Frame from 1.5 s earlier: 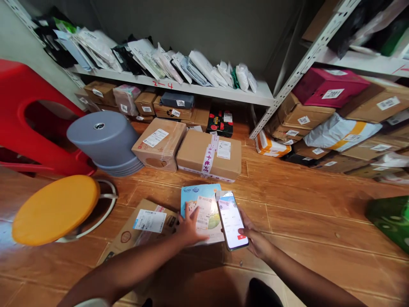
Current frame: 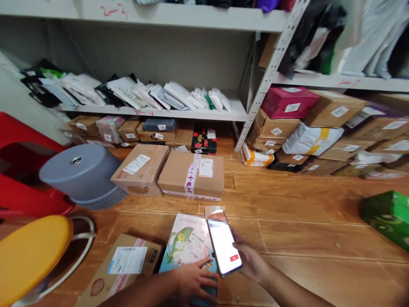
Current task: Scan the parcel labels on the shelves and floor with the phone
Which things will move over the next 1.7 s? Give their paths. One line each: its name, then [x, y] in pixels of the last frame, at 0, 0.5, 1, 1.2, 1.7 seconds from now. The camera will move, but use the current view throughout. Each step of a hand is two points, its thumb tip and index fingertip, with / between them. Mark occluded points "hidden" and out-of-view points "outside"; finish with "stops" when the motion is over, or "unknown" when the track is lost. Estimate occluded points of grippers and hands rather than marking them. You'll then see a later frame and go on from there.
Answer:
smartphone: [223, 243] [203, 181] [205, 179] stops
left hand: outside/[220, 302] [208, 293]/[214, 303] [204, 299]/[214, 294] [207, 289]/[213, 300] [208, 288]/[215, 297]
right hand: [233, 247]/[221, 225] [210, 178]/[206, 178] [212, 173]/[207, 172] stops

